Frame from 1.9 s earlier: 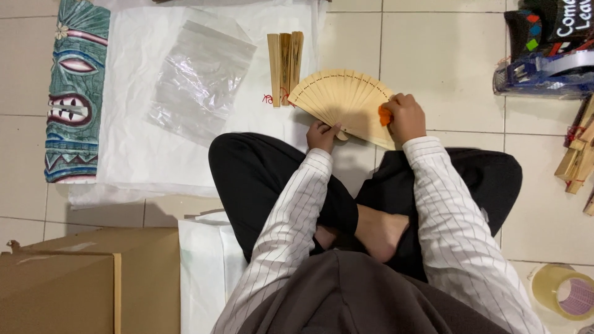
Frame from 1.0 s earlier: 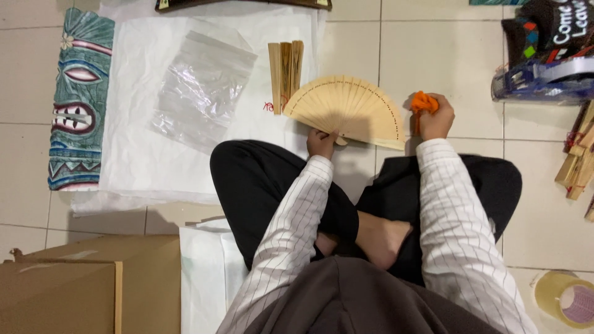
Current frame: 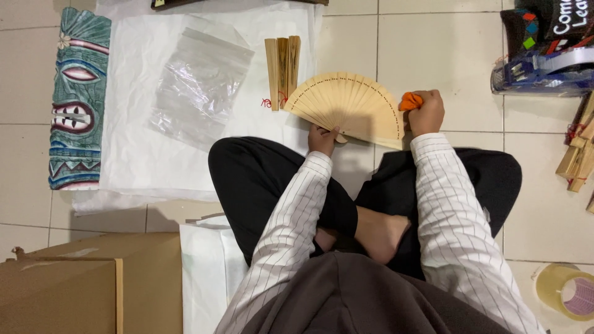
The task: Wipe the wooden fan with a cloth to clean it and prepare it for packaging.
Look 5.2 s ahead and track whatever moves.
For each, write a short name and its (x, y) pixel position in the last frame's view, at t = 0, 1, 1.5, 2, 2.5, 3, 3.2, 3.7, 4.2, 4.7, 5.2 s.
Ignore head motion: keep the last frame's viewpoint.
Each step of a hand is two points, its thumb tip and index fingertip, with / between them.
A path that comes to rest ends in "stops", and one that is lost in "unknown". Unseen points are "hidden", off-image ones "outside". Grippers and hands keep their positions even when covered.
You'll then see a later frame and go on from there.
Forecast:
open wooden folding fan: (344, 106) (347, 108) (351, 107) (350, 106) (361, 100) (361, 102) (360, 101) (360, 103) (360, 101) (361, 105) (354, 96)
orange cloth: (410, 102) (395, 104) (381, 111) (387, 115) (399, 108) (409, 96) (399, 100) (389, 111) (356, 132) (367, 135) (362, 134)
left hand: (339, 125)/(325, 123) (341, 127)/(324, 121) (341, 127)/(315, 113) (341, 127)/(315, 113) (343, 123)/(338, 112) (349, 134)/(355, 125) (350, 134)/(356, 124) (344, 130)/(333, 126) (344, 127)/(339, 123) (351, 119)/(340, 116) (342, 119)/(334, 112)
right hand: (417, 107)/(413, 97) (400, 105)/(395, 99) (388, 114)/(379, 106) (392, 116)/(384, 108) (404, 110)/(398, 102) (416, 103)/(412, 89) (402, 104)/(397, 94) (391, 113)/(383, 107) (357, 137)/(356, 123) (367, 141)/(361, 126) (362, 141)/(357, 124)

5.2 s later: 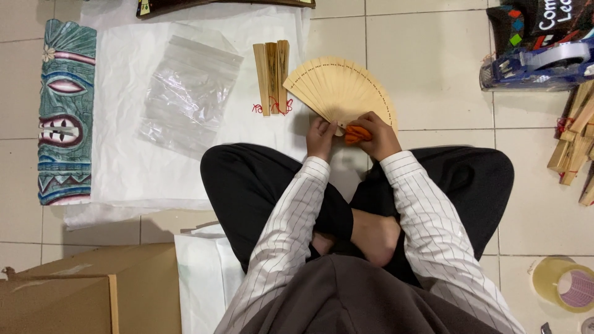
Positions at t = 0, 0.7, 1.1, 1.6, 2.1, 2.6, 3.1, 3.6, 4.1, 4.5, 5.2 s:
open wooden folding fan: (347, 96) (345, 89) (344, 92) (338, 93) (329, 106) (335, 111) (338, 112) (341, 113) stops
orange cloth: (356, 135) (350, 123) (375, 110) (377, 114) (396, 102) (381, 112) (386, 108) (368, 112) (365, 111) (389, 113) (386, 104)
left hand: (336, 120)/(328, 113) (324, 118)/(319, 109) (325, 117)/(319, 107) (321, 116)/(312, 108) (309, 118)/(301, 114) (315, 120)/(307, 113) (315, 121)/(307, 114) (318, 121)/(311, 115) stops
right hand: (357, 141)/(351, 125) (350, 123)/(345, 112) (383, 111)/(375, 100) (382, 117)/(376, 110) (395, 100)/(398, 90) (386, 115)/(381, 111) (390, 113)/(386, 106) (368, 119)/(361, 112) (362, 117)/(356, 114) (389, 118)/(388, 113) (386, 110)/(382, 104)

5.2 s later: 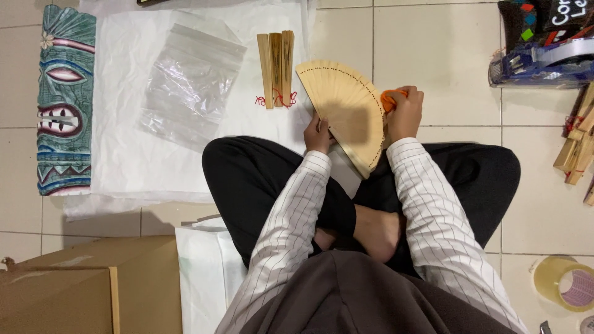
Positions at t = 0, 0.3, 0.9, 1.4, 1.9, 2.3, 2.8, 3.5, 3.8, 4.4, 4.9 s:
orange cloth: (392, 99) (384, 100) (381, 104) (386, 104) (384, 95) (378, 96) (367, 103) (399, 95) (373, 97) (384, 89) (392, 89)
right hand: (392, 106)/(388, 99) (385, 107)/(378, 103) (381, 109)/(375, 107) (385, 107)/(379, 106) (385, 101)/(379, 97) (379, 103)/(371, 99) (365, 108)/(356, 108) (400, 105)/(399, 93) (378, 103)/(367, 98) (387, 94)/(379, 89) (393, 96)/(385, 89)

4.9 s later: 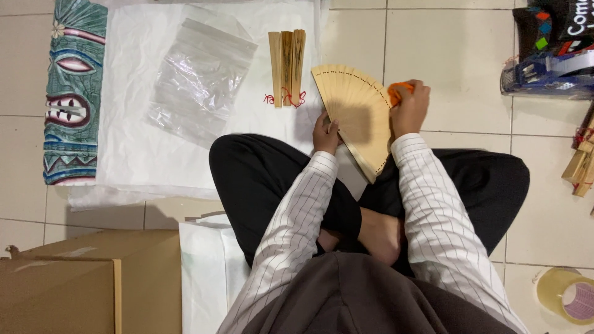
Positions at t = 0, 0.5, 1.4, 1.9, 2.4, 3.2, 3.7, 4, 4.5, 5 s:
orange cloth: (399, 92) (383, 98) (355, 117) (379, 95) (393, 85) (393, 87) (388, 91) (377, 97) (373, 98) (383, 79)
right hand: (400, 99)/(393, 91) (387, 105)/(377, 99) (354, 122)/(343, 117) (384, 100)/(370, 96) (394, 91)/(386, 85) (400, 95)/(395, 78) (393, 104)/(381, 91) (380, 109)/(371, 102) (375, 104)/(364, 99) (384, 82)/(377, 83)

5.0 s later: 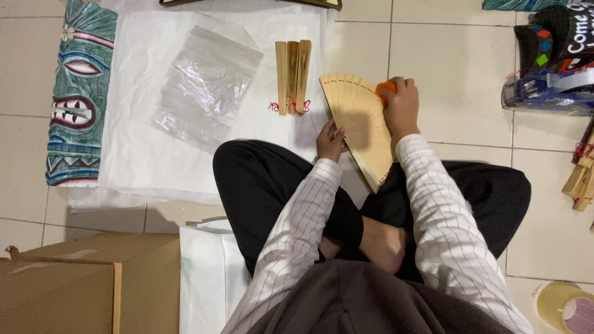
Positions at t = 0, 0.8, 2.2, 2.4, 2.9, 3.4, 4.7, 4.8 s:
orange cloth: (386, 90) (386, 98) (378, 98) (375, 99) (373, 104) (360, 117) (390, 87) (382, 91)
right hand: (386, 94)/(379, 94) (390, 105)/(379, 99) (383, 105)/(373, 96) (379, 106)/(371, 100) (378, 112)/(365, 106) (359, 123)/(350, 121) (396, 94)/(384, 85) (388, 95)/(374, 92)

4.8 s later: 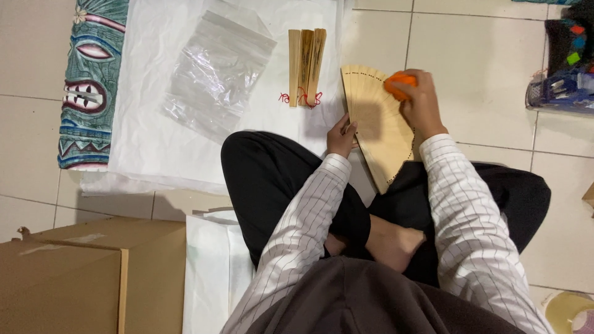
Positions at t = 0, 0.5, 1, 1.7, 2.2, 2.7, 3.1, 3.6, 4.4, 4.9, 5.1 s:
orange cloth: (398, 85) (396, 73) (385, 77) (378, 89) (368, 110) (368, 112) (365, 108) (373, 86) (370, 112) (371, 113) (365, 113)
right hand: (404, 90)/(390, 86) (406, 88)/(390, 70) (392, 85)/(374, 79) (383, 97)/(372, 95) (362, 116)/(351, 117) (374, 122)/(360, 118) (372, 117)/(353, 110) (374, 92)/(366, 88) (373, 126)/(363, 117) (375, 122)/(360, 118) (368, 123)/(360, 118)

